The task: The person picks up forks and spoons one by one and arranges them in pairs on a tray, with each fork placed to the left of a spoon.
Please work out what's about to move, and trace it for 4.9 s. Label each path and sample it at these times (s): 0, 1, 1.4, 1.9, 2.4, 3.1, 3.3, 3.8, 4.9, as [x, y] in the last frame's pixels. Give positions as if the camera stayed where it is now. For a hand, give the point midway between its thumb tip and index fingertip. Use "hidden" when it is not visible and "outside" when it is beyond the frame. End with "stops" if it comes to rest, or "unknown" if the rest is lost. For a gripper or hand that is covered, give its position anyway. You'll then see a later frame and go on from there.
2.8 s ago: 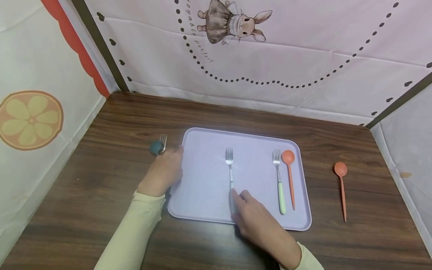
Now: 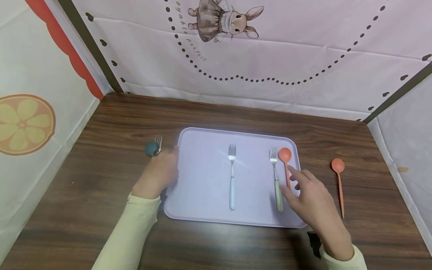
right hand: [275, 176] [305, 169] [312, 170] [316, 172] [316, 176] [323, 175] [323, 176] [321, 179] [325, 183]

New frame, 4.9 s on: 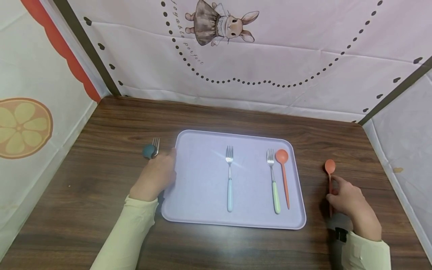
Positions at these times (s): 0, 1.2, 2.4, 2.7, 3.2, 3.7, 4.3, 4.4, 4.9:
coral plastic spoon: [330, 185] [311, 178] [288, 181] [286, 180] [281, 180] [274, 179] [265, 179] [264, 179] [259, 179]
right hand: [321, 184] [300, 177] [277, 181] [276, 181] [270, 179] [263, 180] [255, 180] [255, 180] [249, 181]

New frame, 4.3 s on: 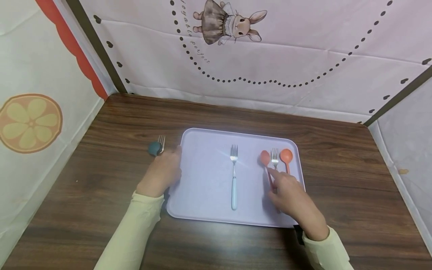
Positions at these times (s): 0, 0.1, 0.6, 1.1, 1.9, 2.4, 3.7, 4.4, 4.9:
coral plastic spoon: [270, 178] [269, 178] [263, 178] [260, 177] [255, 175] [251, 173] [247, 172] stops
right hand: [260, 179] [259, 179] [254, 180] [251, 177] [243, 178] [240, 177] [239, 181] [249, 173] [265, 168]

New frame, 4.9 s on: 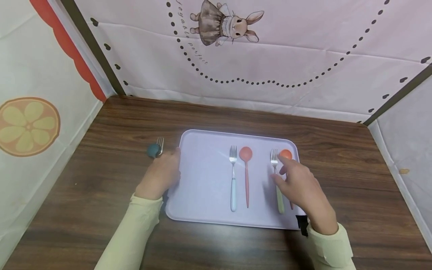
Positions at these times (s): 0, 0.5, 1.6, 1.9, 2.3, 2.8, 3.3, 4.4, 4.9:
left hand: [169, 157] [169, 156] [169, 156] [170, 155] [169, 157] [172, 158] [172, 156] [159, 161] [160, 164]
right hand: [264, 169] [272, 165] [287, 162] [290, 165] [287, 168] [291, 169] stops

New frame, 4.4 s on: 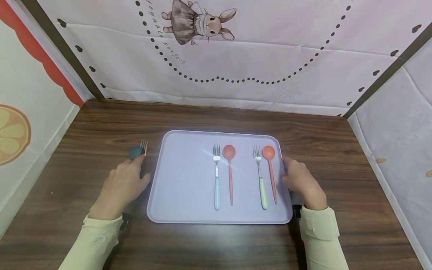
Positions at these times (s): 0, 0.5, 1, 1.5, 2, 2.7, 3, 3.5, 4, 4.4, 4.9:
dark teal spoon: [129, 167] [132, 169] [133, 170] [135, 168] [140, 167] [147, 167] [154, 168] [161, 170] [167, 171] [170, 173] [171, 174]
left hand: [139, 164] [140, 168] [135, 167] [134, 170] [133, 165] [141, 168] [145, 170] [151, 171] [156, 171] [160, 172] [162, 172]

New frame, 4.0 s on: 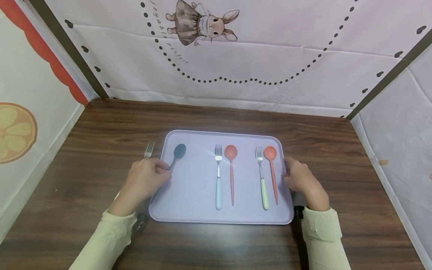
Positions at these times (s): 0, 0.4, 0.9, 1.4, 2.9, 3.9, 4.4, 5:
dark teal spoon: [169, 170] [172, 172] [173, 173] [177, 174] [181, 171] stops
left hand: [159, 170] [162, 171] [165, 171] [169, 174] [175, 181] [178, 181] [172, 173] [162, 172]

